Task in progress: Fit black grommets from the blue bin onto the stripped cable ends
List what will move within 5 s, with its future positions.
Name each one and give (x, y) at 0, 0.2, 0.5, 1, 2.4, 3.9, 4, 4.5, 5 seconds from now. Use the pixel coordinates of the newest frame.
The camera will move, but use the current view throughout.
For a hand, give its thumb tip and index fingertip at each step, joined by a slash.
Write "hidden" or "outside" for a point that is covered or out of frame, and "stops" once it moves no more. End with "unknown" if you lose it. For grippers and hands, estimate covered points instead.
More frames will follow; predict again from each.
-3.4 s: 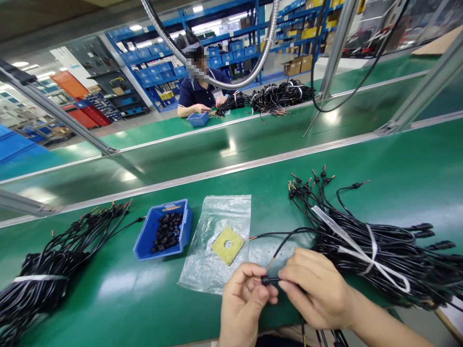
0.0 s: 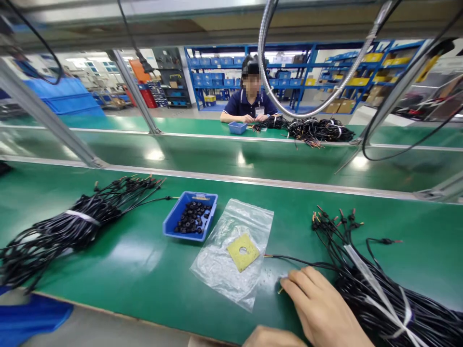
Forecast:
black cable with stripped end: (284, 257) (284, 257) (278, 267) (277, 289) (270, 305) (275, 302) (275, 307) (281, 302) (284, 314)
black grommet: hidden hidden hidden hidden (255, 250) (265, 295) (275, 304) (278, 295) (283, 306)
right hand: (302, 287)/(284, 289) (302, 285)/(283, 285) (303, 270)/(287, 269) (286, 292)/(280, 288) (303, 317)/(289, 321) (296, 304)/(287, 299) (295, 305)/(284, 302) (302, 301)/(294, 302) (302, 308)/(296, 316)

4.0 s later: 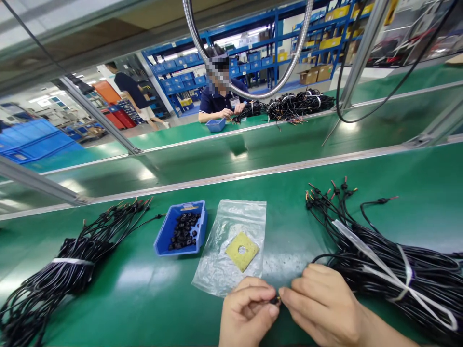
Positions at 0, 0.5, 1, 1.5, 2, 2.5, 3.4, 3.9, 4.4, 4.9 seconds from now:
black cable with stripped end: (281, 299) (286, 290) (291, 299) (291, 301) (290, 295) (290, 289) (297, 295) (287, 296) (287, 297) hidden
black grommet: (274, 300) (276, 290) (284, 298) (288, 300) (286, 294) (285, 290) (295, 295) (296, 296) (293, 296) hidden
black cable with stripped end: (289, 307) (289, 307) (289, 307) (289, 307) (289, 307) (289, 307) (289, 307) (289, 307) (289, 307) (282, 292)
left hand: (280, 308)/(273, 295) (282, 298)/(278, 283) (287, 303)/(286, 294) (294, 308)/(291, 300) unknown
right hand: (294, 296)/(283, 296) (301, 290)/(293, 293) (304, 296)/(299, 306) (300, 294)/(305, 314) unknown

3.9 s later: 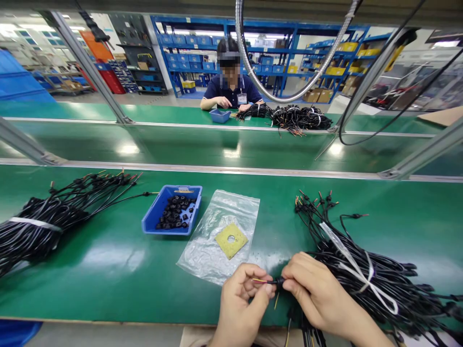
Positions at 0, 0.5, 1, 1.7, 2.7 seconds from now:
black cable with stripped end: (278, 295) (278, 295) (272, 278) (265, 256) (275, 251)
left hand: (275, 286)/(265, 280) (271, 285)/(269, 285) (268, 320)/(277, 319) (194, 213)/(193, 211) (239, 239)/(245, 241)
right hand: (289, 278)/(287, 289) (285, 281)/(279, 284) (289, 272)/(283, 279) (277, 257)/(268, 260) (288, 253)/(278, 251)

